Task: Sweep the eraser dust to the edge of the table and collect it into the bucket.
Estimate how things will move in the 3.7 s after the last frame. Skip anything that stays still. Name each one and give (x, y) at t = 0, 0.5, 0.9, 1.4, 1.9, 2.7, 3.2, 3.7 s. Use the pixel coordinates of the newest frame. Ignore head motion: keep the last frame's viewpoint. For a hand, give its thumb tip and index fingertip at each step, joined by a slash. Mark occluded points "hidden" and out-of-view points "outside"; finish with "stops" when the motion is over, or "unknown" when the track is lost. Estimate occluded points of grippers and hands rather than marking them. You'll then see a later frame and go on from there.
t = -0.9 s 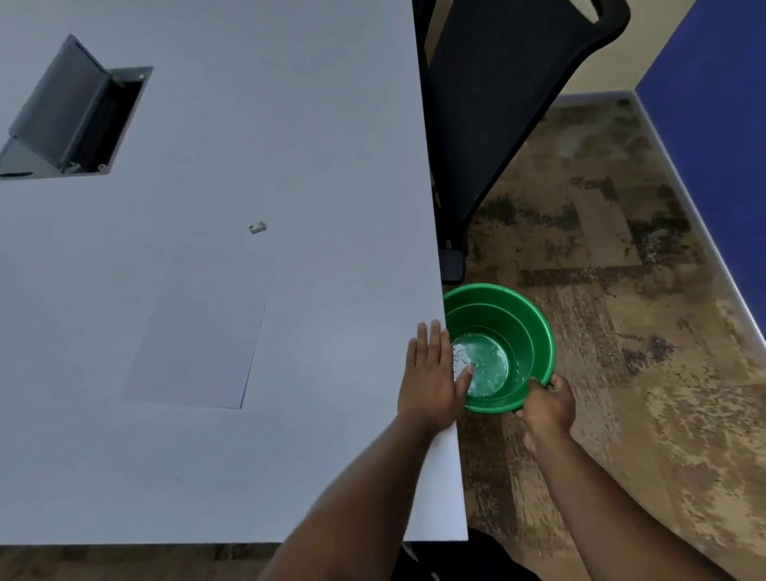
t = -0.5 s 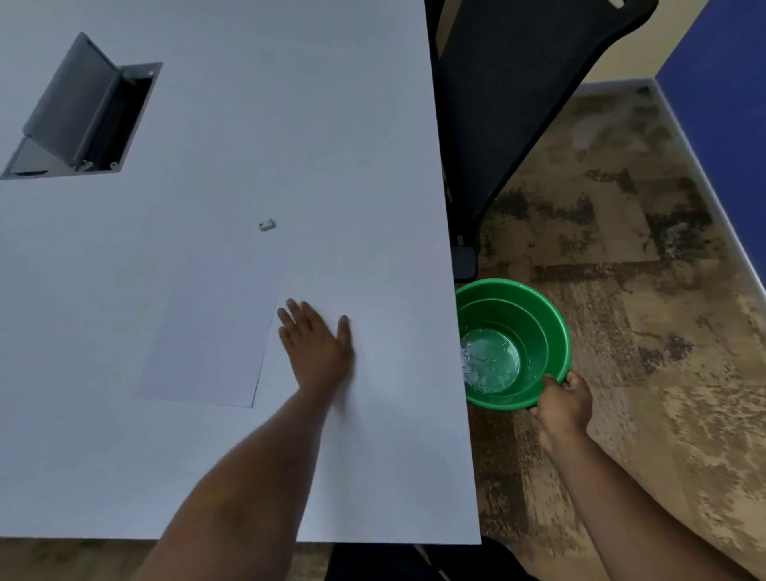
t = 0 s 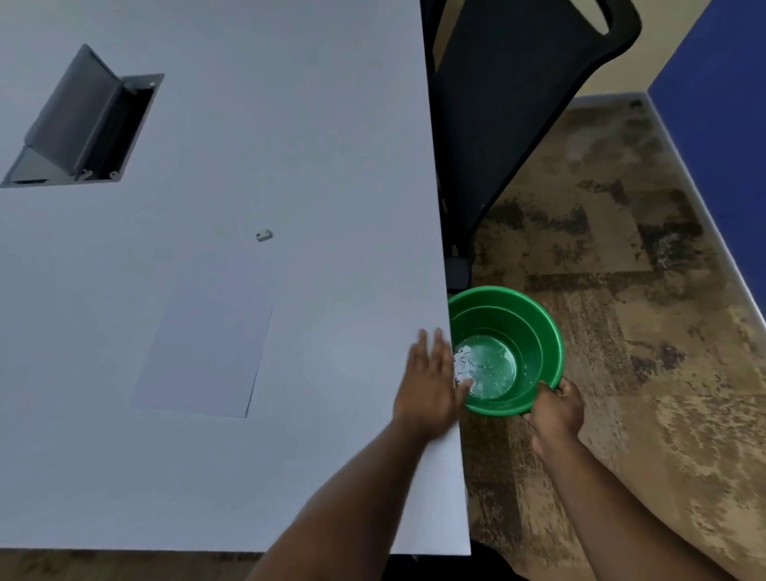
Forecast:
green plastic bucket: (499, 351) (512, 356) (518, 360) (581, 397) (602, 546) (535, 560) (479, 494) (466, 495)
left hand: (471, 374)/(446, 335) (469, 355)/(429, 323) (496, 404)/(503, 369) (523, 399)/(530, 355) (510, 541)/(512, 501) (478, 573)/(476, 546) (437, 508)/(436, 495) (429, 510)/(423, 483)
right hand: (540, 385)/(543, 373) (556, 391)/(556, 380) (566, 400)/(566, 387) (626, 453)/(628, 440) outside outside (509, 529)/(509, 518) (497, 527)/(499, 515)

